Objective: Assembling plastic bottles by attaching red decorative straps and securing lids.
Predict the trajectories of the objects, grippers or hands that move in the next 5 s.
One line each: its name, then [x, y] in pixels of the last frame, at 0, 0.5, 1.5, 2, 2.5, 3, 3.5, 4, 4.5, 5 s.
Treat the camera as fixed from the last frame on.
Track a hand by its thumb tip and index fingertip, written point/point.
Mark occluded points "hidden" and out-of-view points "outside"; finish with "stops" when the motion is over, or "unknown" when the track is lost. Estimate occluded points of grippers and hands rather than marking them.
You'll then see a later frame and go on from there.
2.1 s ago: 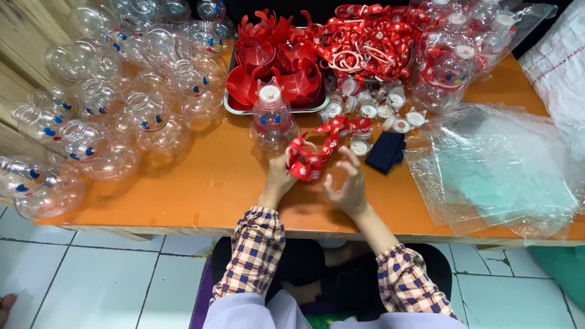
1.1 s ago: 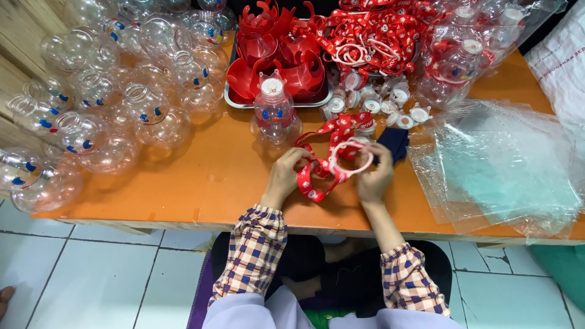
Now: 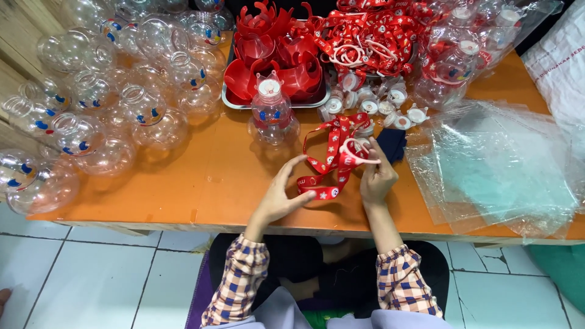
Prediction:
red printed strap with white ring: [336, 159] [339, 154] [334, 167] [314, 166] [321, 165] [322, 166] [325, 169] [315, 174] [312, 175] [308, 174]
left hand: [315, 197]/[306, 157] [349, 186]/[343, 173] [283, 153]/[274, 164] [242, 148]/[229, 154] [252, 158]/[240, 162] [252, 168]/[240, 164] [258, 168]/[248, 169] [242, 169]/[243, 165] [288, 185]/[289, 177] [346, 181]/[344, 162]
right hand: [374, 151]/[371, 140] [334, 168]/[353, 143] [399, 163]/[393, 156] [413, 153]/[404, 152] [412, 148]/[399, 150] [408, 147]/[398, 153] [411, 149]/[380, 152] [382, 154]/[376, 161] [372, 155]/[375, 152] [370, 164]/[371, 152]

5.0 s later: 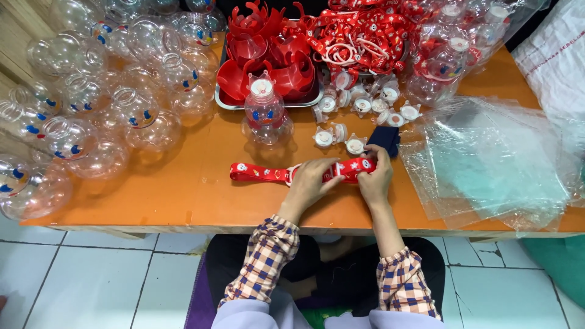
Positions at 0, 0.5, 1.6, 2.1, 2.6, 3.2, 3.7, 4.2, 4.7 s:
left hand: [340, 179]/[338, 160] [336, 182]/[334, 160] [335, 180]/[330, 163] [337, 190]/[334, 173] [336, 193]/[332, 177] [335, 189]/[329, 172] [335, 183]/[327, 165] [337, 185]/[327, 172] [337, 187]/[327, 173]
right hand: [364, 162]/[365, 150] [348, 165]/[346, 160] [349, 170]/[349, 169] [369, 172]/[367, 176] [371, 173]/[371, 180] [376, 171]/[370, 172] [340, 178]/[333, 165] [344, 168]/[343, 164] [337, 190]/[330, 167]

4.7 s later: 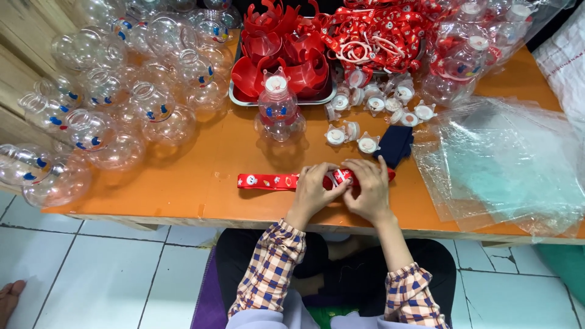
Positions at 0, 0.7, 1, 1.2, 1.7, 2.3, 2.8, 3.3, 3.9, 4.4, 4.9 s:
red printed strap with white ring: [316, 180] [313, 180] [311, 181] [320, 180] [333, 179] [333, 175] [337, 177] [332, 178] [321, 180] [339, 176] [335, 172]
left hand: [348, 184]/[338, 170] [349, 188]/[343, 172] [349, 190]/[343, 175] [350, 196]/[342, 177] [299, 180]/[304, 157] [258, 162]/[251, 144] [267, 168]/[272, 160] [275, 167]/[272, 161] [280, 173]/[275, 164] [289, 183]/[281, 166] [282, 176]/[278, 164]
right hand: [347, 188]/[341, 165] [360, 173]/[350, 163] [376, 164]/[361, 162] [399, 165]/[381, 162] [414, 167]/[402, 164] [414, 165]/[405, 164] [413, 165]/[409, 161] [392, 176]/[406, 159] [376, 177]/[367, 167] [411, 168]/[403, 156] [407, 161]/[401, 146]

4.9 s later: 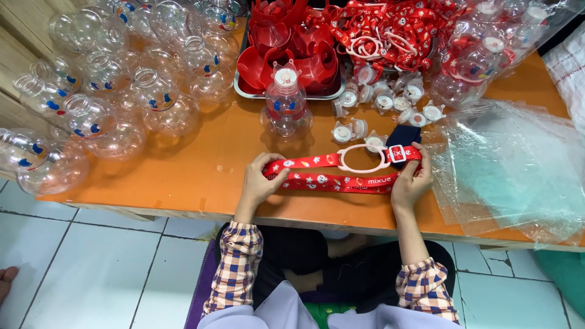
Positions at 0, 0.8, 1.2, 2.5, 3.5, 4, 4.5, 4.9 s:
red printed strap with white ring: [342, 171] [342, 173] [343, 172] [340, 173] [323, 178] stops
left hand: [288, 172]/[284, 160] [280, 173]/[281, 165] [278, 174]/[279, 165] [279, 176]/[277, 169] [300, 184]/[298, 154] [318, 166]/[314, 160] [314, 165]/[311, 163] [321, 163]/[314, 161]
right hand: [416, 163]/[411, 147] [422, 164]/[420, 147] [424, 165]/[426, 149] [412, 170]/[409, 156] [376, 178]/[372, 156] [327, 180]/[330, 169] [329, 173]/[328, 169] [330, 175]/[329, 170]

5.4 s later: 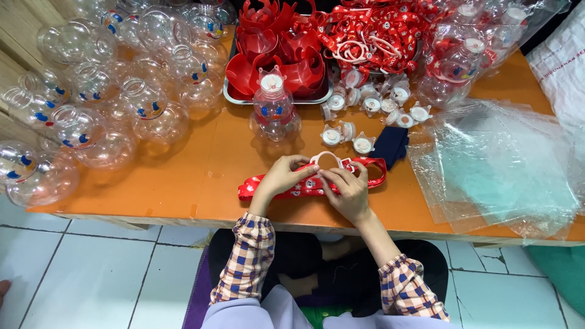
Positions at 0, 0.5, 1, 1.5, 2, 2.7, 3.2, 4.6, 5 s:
left hand: [320, 169]/[317, 164] [309, 155]/[301, 172] [303, 165]/[310, 167] [310, 169]/[309, 166] [310, 167]/[308, 169] [310, 164]/[313, 160] [315, 169]/[321, 166] [315, 171]/[321, 167] [308, 153]/[321, 158]
right hand: [322, 177]/[321, 173] [324, 176]/[324, 172] [324, 176]/[323, 171] [324, 175]/[323, 172] [325, 175]/[325, 174] [324, 179]/[323, 176] [324, 180]/[324, 177] [331, 177]/[328, 175] [333, 174]/[333, 171]

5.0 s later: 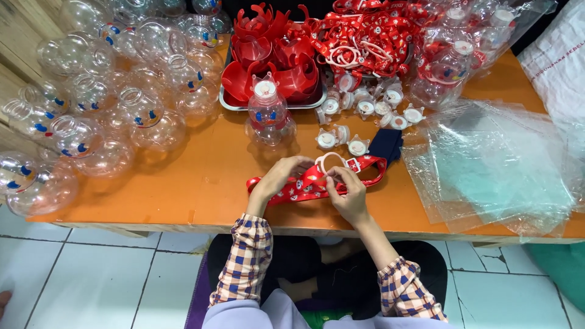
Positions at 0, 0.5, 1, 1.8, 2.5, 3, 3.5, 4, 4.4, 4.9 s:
red printed strap with white ring: [317, 179] [320, 181] [315, 182] [322, 161] [309, 159] [324, 167] [320, 167] [326, 167] stops
left hand: [302, 157]/[316, 162] [313, 173]/[310, 175] [320, 192]/[315, 173] [242, 169]/[244, 160] [243, 148]/[236, 153] [278, 183]/[274, 162] [305, 171]/[296, 162] [273, 157]/[275, 162] [264, 157]/[267, 164] [268, 166]/[267, 171]
right hand: [328, 177]/[328, 174] [326, 181]/[326, 177] [316, 186]/[334, 152] [404, 151]/[397, 138] [379, 160]/[377, 147] [392, 165]/[381, 155] [370, 172]/[372, 157] [385, 165]/[375, 161] [384, 161]/[375, 165] [394, 158]/[382, 170]

